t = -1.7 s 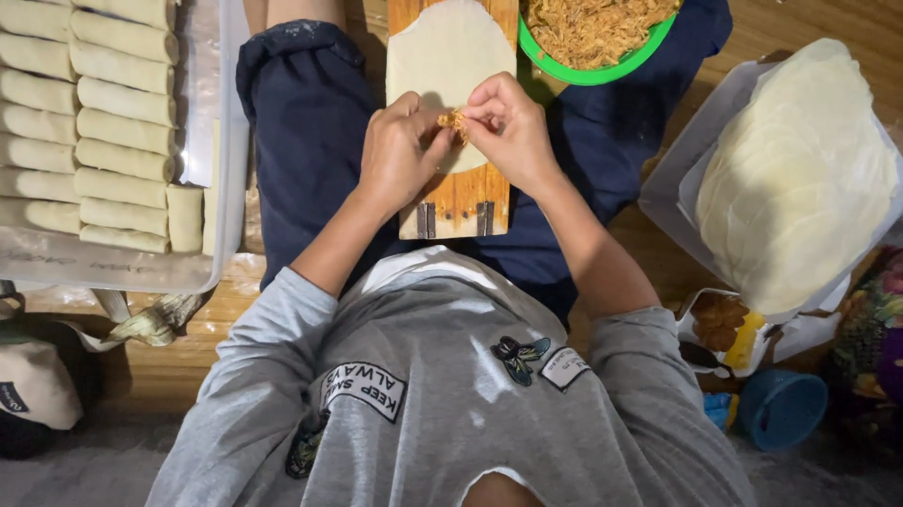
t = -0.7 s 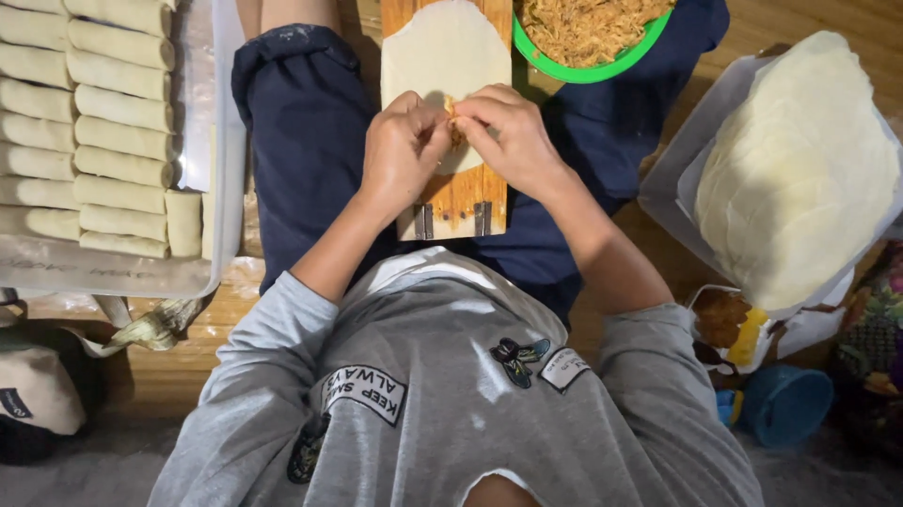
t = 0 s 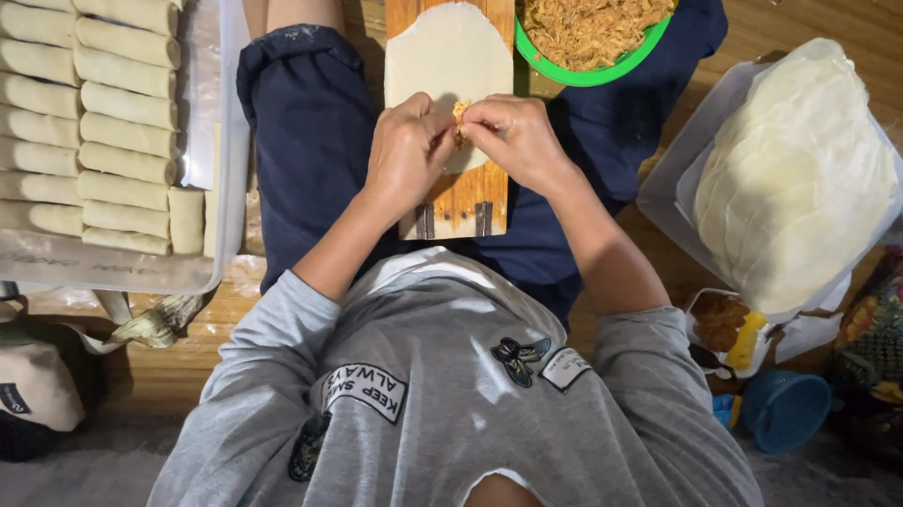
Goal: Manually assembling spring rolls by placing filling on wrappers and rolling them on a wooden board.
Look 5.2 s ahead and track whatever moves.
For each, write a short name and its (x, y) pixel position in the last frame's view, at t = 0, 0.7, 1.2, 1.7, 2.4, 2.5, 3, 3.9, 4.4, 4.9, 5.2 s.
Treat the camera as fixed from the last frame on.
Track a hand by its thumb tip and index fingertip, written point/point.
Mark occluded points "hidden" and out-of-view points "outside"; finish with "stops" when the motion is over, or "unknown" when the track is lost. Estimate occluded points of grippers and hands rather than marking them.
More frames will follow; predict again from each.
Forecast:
portion of shredded orange filling: (460, 117) (457, 130) (441, 135) (440, 134) (443, 132) (444, 130) (447, 136) stops
left hand: (453, 127)/(444, 140) (429, 136)/(424, 136) (420, 139)/(420, 124) (411, 136)/(417, 120) (403, 133)/(429, 115) (400, 138)/(423, 105) (432, 159)/(429, 117) (426, 132)/(420, 138) (420, 137)/(415, 146) stops
right hand: (464, 126)/(466, 134) (473, 126)/(477, 132) (454, 133)/(455, 131) (452, 126)/(453, 128) (465, 138)/(464, 102) (460, 156)/(460, 96) (453, 162)/(450, 116) (570, 23)/(578, 29) outside (572, 38)/(572, 34) (563, 17)/(566, 27)

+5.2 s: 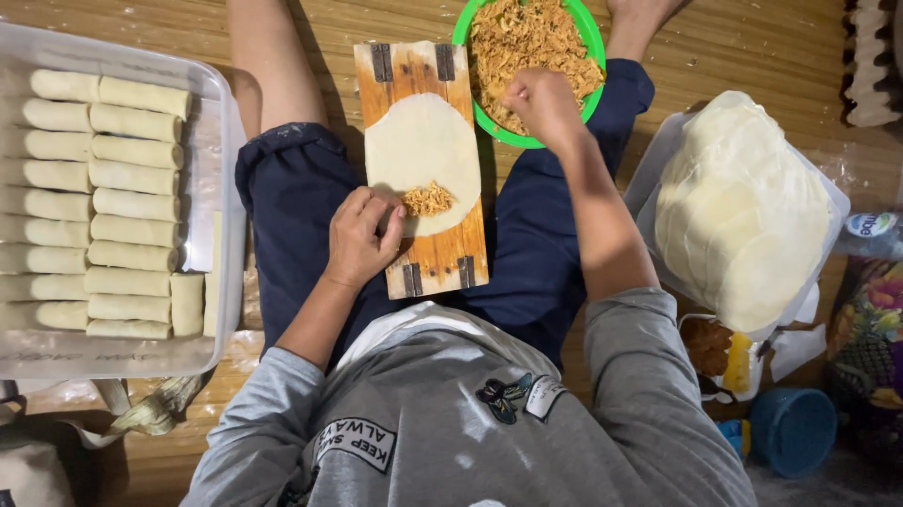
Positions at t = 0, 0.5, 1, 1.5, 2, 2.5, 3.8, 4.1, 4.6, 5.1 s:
left hand: (397, 206)/(395, 210) (392, 208)/(390, 212) (390, 216)/(389, 216) (400, 241)/(397, 237) (421, 251)/(423, 253) (424, 238)/(422, 236) (427, 216)/(431, 188) (452, 231)/(441, 194) (458, 233)/(449, 198) (458, 228)/(455, 204)
right hand: (510, 96)/(513, 104) (528, 91)/(537, 102) (530, 106)/(533, 110) (434, 206)/(430, 205) (428, 207)/(427, 207) (446, 237)/(446, 223) (444, 189)/(440, 179) (444, 192)/(439, 180) (449, 183)/(446, 168) (469, 261)/(472, 234)

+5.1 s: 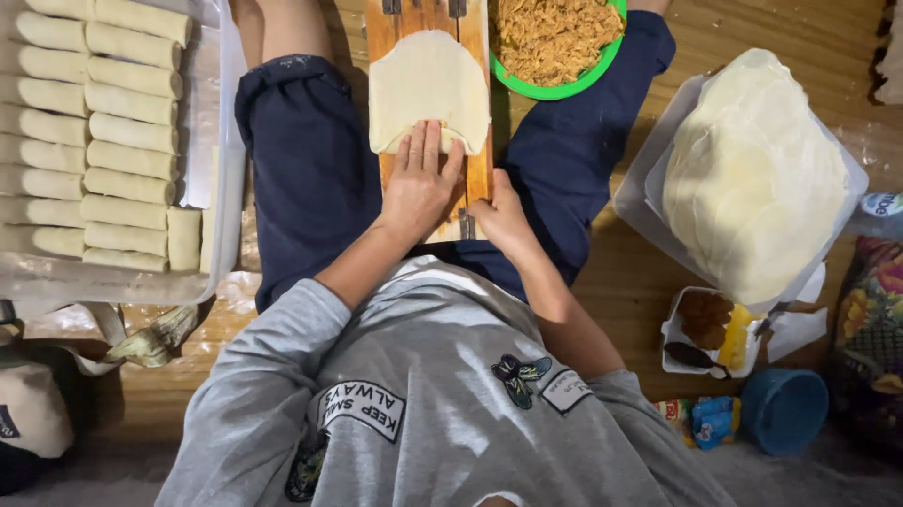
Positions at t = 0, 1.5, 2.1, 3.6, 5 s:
pale spring roll wrapper: (429, 96) (415, 103) (408, 99) (422, 92) (426, 78)
left hand: (461, 170)/(460, 144) (427, 157)/(426, 124) (381, 144)/(373, 150) (428, 140)/(416, 117) (408, 106)/(419, 74)
right hand: (471, 208)/(476, 181) (467, 159)/(467, 146) (393, 147)/(397, 149) (453, 73)/(456, 50) (451, 87)/(443, 84)

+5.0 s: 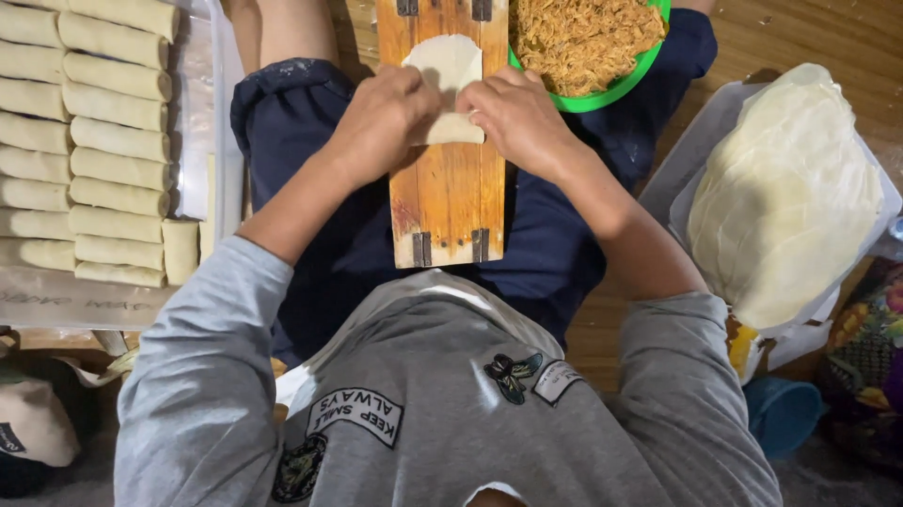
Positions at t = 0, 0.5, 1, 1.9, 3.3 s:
pale spring roll wrapper: (446, 99) (447, 84) (454, 78) (440, 59) (83, 201)
left hand: (426, 135)/(440, 103) (427, 88)/(427, 81) (448, 110)/(442, 55) (428, 57)/(428, 47) (363, 216)/(357, 200)
right hand: (475, 117)/(467, 112) (471, 102)/(464, 85) (473, 102)/(465, 65) (460, 70)/(451, 56) (108, 192)/(69, 186)

